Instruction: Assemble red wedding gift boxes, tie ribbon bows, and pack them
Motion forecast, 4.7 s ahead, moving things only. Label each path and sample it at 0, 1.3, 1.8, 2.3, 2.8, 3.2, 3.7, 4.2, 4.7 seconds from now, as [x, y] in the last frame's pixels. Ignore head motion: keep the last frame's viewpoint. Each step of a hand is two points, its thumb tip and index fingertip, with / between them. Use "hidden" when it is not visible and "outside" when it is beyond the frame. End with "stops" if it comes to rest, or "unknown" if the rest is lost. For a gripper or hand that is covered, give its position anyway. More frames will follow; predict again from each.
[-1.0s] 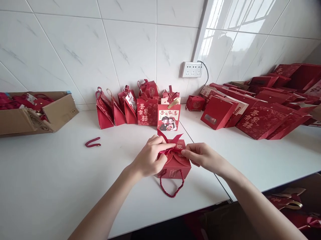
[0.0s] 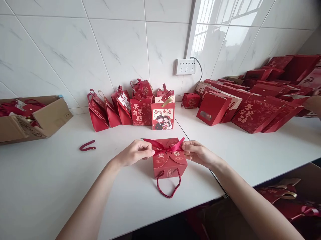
red gift box with ribbon bow: [169, 159] [169, 166] [168, 169] [167, 169] [168, 169] [168, 170] [168, 170] [169, 170] [179, 162]
left hand: [155, 152]/[144, 158] [157, 138]/[151, 145] [155, 136]/[151, 141] [159, 142]/[155, 143] [158, 148]/[156, 149] [137, 148]/[135, 168] [152, 162]/[142, 175] [139, 158]/[145, 151] [146, 150]/[146, 150]
right hand: [181, 147]/[191, 153] [163, 136]/[167, 144] [166, 133]/[170, 141] [164, 137]/[168, 145] [165, 144]/[173, 148] [187, 140]/[192, 157] [183, 158]/[191, 169] [188, 184]/[181, 161] [192, 166]/[192, 142]

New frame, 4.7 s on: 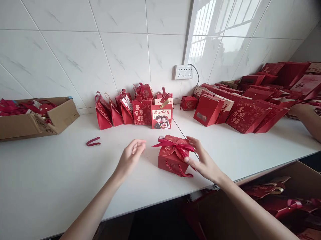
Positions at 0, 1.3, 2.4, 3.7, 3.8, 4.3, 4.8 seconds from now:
red gift box with ribbon bow: [174, 155] [216, 147] [214, 146] [212, 147] [211, 147] [214, 146] [224, 140]
left hand: [145, 143]/[146, 144] [186, 155]/[186, 158] [212, 138]/[210, 140] [202, 136]/[201, 137] [200, 135]/[199, 136] [204, 150]/[214, 138] [185, 154]/[194, 145]
right hand: [184, 157]/[187, 138] [232, 145]/[230, 128] [209, 154]/[218, 135] [212, 153]/[219, 134] [212, 153]/[219, 135] [211, 154]/[217, 135] [226, 149]/[237, 133]

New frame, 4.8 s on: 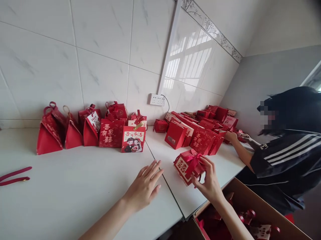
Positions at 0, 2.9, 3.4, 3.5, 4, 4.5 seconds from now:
red gift box with rounded flaps: hidden [110, 184] [110, 184] [110, 184] [95, 214] [99, 216]
long red satin ribbon: hidden hidden hidden hidden outside [63, 204]
left hand: [156, 185]/[165, 173] outside unknown

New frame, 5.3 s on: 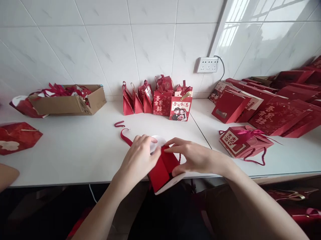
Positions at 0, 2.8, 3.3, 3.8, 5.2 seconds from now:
red gift box with rounded flaps: [163, 167] hidden hidden hidden [176, 168]
long red satin ribbon: [127, 139] hidden hidden hidden [159, 149]

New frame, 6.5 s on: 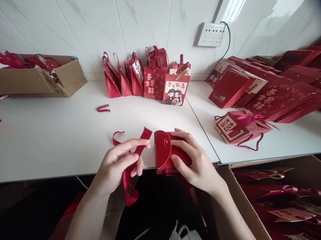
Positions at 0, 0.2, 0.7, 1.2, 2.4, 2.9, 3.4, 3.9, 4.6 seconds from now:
long red satin ribbon: [130, 170] [135, 174] [143, 173] [149, 171] [145, 173] [144, 159] [131, 147] [129, 148] [176, 142]
left hand: [139, 151]/[149, 143] [146, 148]/[146, 163] [157, 140]/[143, 147] [161, 139]/[147, 147] [180, 124]/[179, 131] [178, 122]/[172, 135] [182, 134]/[174, 145] [183, 134]/[178, 145] [149, 156]/[148, 148]
right hand: [173, 157]/[167, 144] [172, 157]/[166, 145] [172, 157]/[166, 146] [172, 157]/[166, 145] [196, 120]/[188, 125] [193, 145]/[192, 130] [197, 144]/[192, 132] [190, 134]/[188, 145] [228, 88]/[224, 103]

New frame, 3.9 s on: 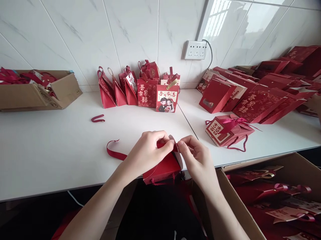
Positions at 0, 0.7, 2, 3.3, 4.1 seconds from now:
long red satin ribbon: [122, 157] [166, 148] [174, 143] [173, 146] [141, 122]
left hand: [173, 140]/[169, 151] [142, 164]/[141, 156] [140, 148]/[135, 162] unknown
right hand: [178, 140]/[178, 151] [205, 99]/[204, 111] [231, 109]/[228, 113] [276, 98]/[278, 105] [190, 50]/[181, 52]

